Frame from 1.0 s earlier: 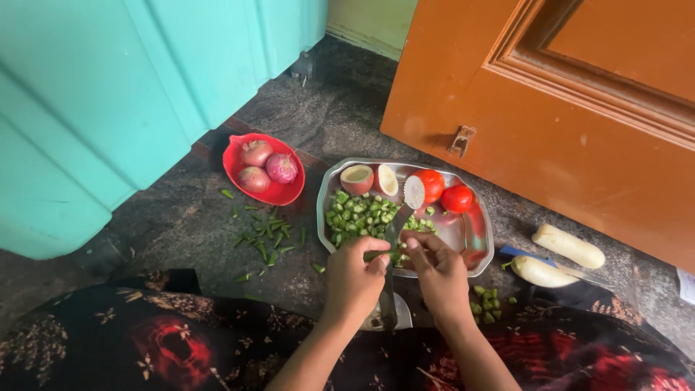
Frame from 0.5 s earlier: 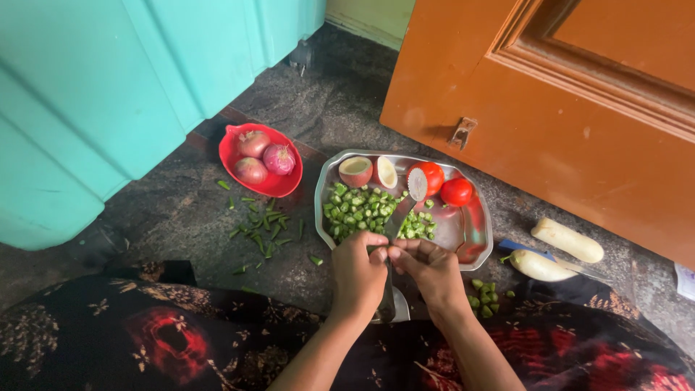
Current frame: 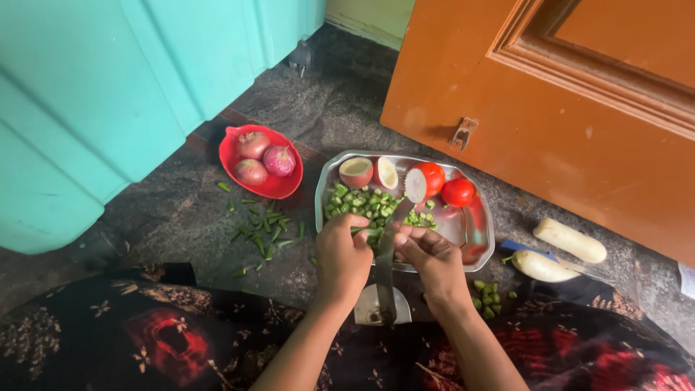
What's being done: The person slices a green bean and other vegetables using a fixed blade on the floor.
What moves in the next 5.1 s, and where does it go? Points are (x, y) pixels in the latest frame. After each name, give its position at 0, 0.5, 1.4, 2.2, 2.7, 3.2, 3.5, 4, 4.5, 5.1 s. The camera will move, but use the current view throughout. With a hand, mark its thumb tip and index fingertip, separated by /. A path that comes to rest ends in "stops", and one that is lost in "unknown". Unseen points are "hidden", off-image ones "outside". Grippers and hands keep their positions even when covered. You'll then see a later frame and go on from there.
green okra pod: (369, 231) (372, 244) (363, 229) (377, 249) (371, 237) (382, 242) (382, 234) (390, 238) (384, 233) (387, 247)
left hand: (364, 229)/(363, 219) (378, 244)/(380, 233) (363, 226)/(362, 216) (387, 246)/(385, 236) (376, 239)/(378, 227) (389, 244)/(384, 236) (379, 227)/(377, 220) (389, 239)/(387, 231) (379, 234)/(377, 226) (386, 247)/(381, 238)
right hand: (401, 238)/(398, 230) (405, 234)/(397, 231) (396, 238)/(393, 232) (398, 249)/(396, 242) (415, 227)/(410, 218) (399, 246)/(396, 240) (395, 241)/(393, 234) (401, 242)/(397, 233) (396, 245)/(395, 235) (395, 252)/(392, 246)

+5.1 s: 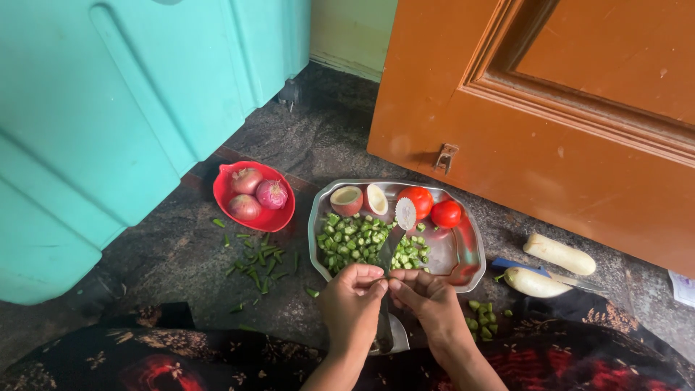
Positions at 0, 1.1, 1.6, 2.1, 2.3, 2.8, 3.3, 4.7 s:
left hand: (384, 278)/(379, 270) (382, 276)/(380, 269) (378, 262)/(378, 258) (296, 262)/(277, 236) (302, 242)/(274, 215) (212, 325)/(208, 307) (220, 335)/(201, 320) (309, 239)/(294, 222)
right hand: (393, 283)/(391, 276) (394, 282)/(390, 277) (392, 271)/(392, 265) (431, 262)/(435, 241) (496, 274)/(528, 238) (558, 321)/(575, 315) (571, 326)/(584, 317) (465, 257)/(488, 238)

